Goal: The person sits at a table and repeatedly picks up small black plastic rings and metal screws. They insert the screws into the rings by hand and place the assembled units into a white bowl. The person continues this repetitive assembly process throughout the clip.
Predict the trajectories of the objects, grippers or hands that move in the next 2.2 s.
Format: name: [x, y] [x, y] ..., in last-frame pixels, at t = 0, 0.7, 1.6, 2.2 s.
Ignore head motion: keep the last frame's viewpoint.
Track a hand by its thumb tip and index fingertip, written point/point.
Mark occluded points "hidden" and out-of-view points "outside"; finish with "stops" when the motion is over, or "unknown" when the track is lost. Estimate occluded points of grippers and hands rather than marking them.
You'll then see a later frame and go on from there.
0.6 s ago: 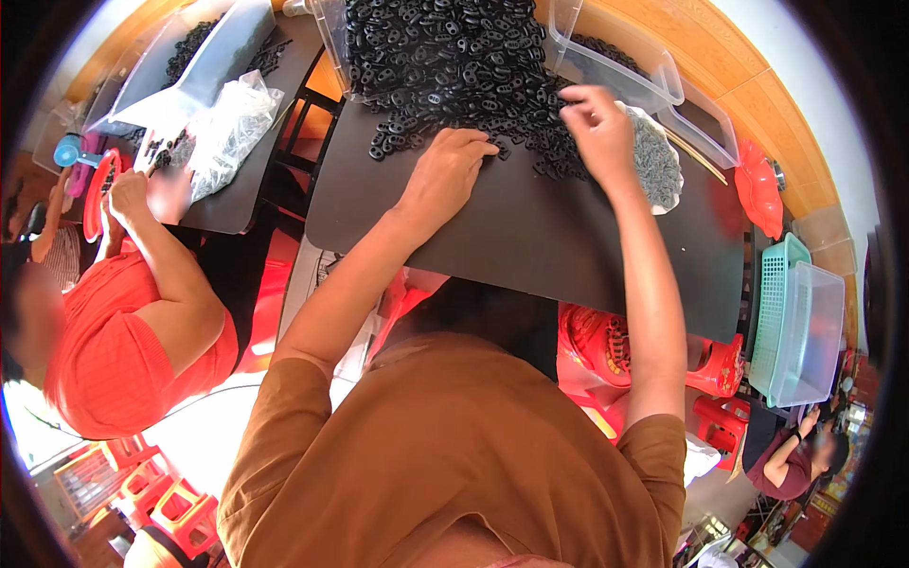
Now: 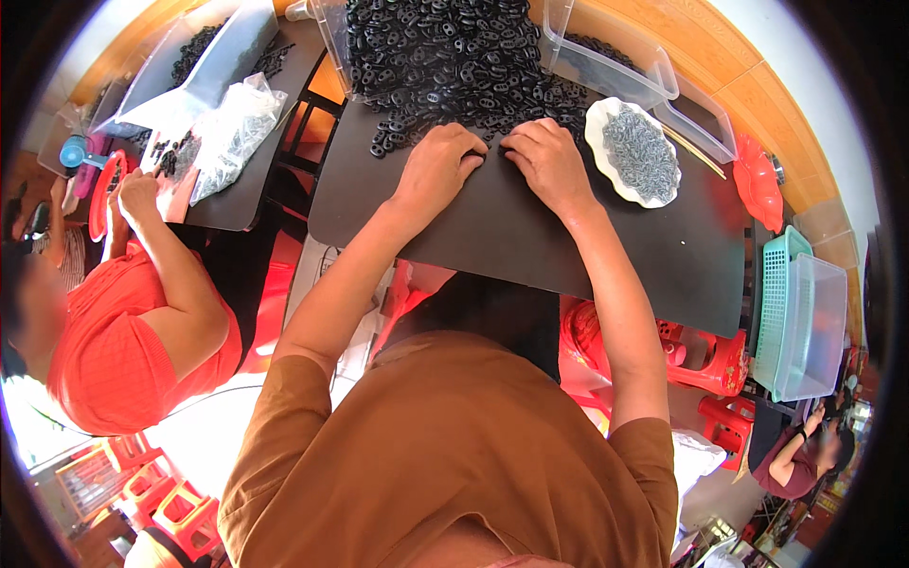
small black plastic ring: [501, 149] [522, 144] stops
left hand: [476, 160]/[480, 148] [509, 155]/[516, 137] [523, 146]/[525, 140] [522, 145]/[525, 137]
right hand: [512, 156]/[508, 142] [531, 144]/[530, 139] [621, 153]/[617, 147] [616, 150]/[612, 150]

